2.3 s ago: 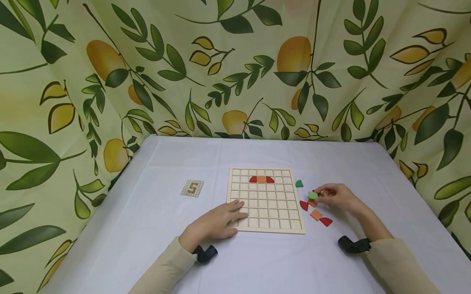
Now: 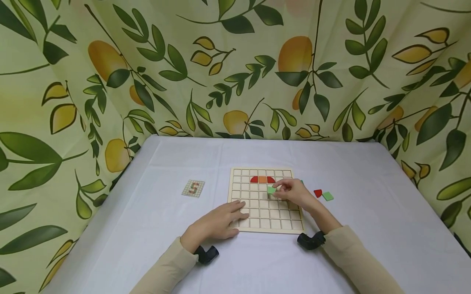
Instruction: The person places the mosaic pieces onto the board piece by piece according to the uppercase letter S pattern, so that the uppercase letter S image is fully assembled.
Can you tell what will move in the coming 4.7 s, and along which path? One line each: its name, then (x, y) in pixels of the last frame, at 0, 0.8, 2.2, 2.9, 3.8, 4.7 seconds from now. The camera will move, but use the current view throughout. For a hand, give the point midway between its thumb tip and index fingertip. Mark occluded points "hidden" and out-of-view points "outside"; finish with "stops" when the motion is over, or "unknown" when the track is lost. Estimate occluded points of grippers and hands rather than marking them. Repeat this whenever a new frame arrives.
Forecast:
light green square tile: (272, 190) (263, 188) (254, 186) stops
right hand: (276, 193) (267, 191) (259, 188) (259, 188) (266, 187) (283, 183)

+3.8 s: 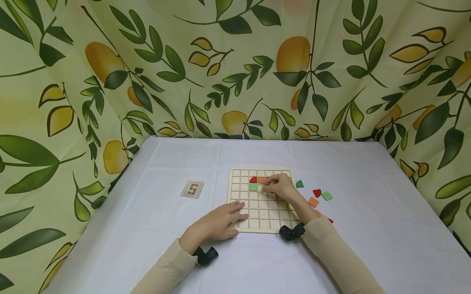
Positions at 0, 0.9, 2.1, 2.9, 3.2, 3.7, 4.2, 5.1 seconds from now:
dark green quarter-circle tile: (299, 184) hidden (299, 185) (300, 183) (301, 183) (301, 182) (299, 182) (284, 189)
right hand: (265, 187) (282, 183) (304, 183) (305, 183) (306, 186) (306, 186) (304, 185) (289, 191)

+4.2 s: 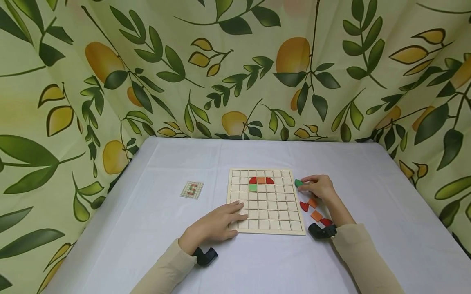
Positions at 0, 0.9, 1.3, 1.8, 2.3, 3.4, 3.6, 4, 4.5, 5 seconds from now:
dark green quarter-circle tile: (299, 183) (284, 190) (278, 193) (269, 195) (262, 196) (254, 195) stops
right hand: (304, 186) (289, 191) (282, 194) (274, 197) (266, 198) (258, 198) stops

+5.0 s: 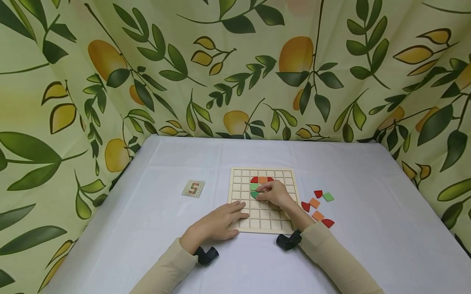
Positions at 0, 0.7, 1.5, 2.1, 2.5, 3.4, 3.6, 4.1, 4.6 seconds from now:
right hand: (259, 196) (260, 194) (279, 196) (299, 198) (310, 201) (322, 206) stops

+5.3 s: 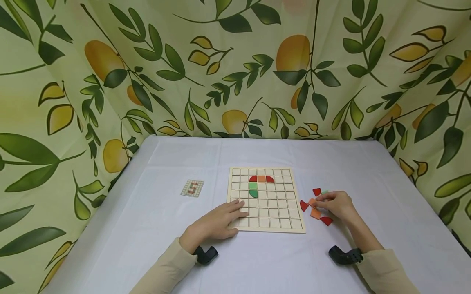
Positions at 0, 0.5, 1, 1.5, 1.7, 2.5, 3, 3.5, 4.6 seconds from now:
orange square tile: (312, 202) (315, 201) (315, 201) (308, 198) (304, 197) (289, 197) (281, 196) (274, 195) (265, 194)
right hand: (320, 205) (322, 205) (322, 205) (315, 202) (311, 201) (295, 199) (287, 198) (280, 196) (271, 196)

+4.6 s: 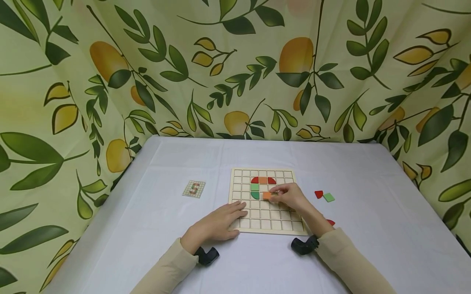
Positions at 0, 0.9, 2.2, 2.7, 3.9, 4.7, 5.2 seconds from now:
right hand: (272, 197) (270, 197) (270, 197) (272, 198) (300, 200) (315, 214) (323, 223)

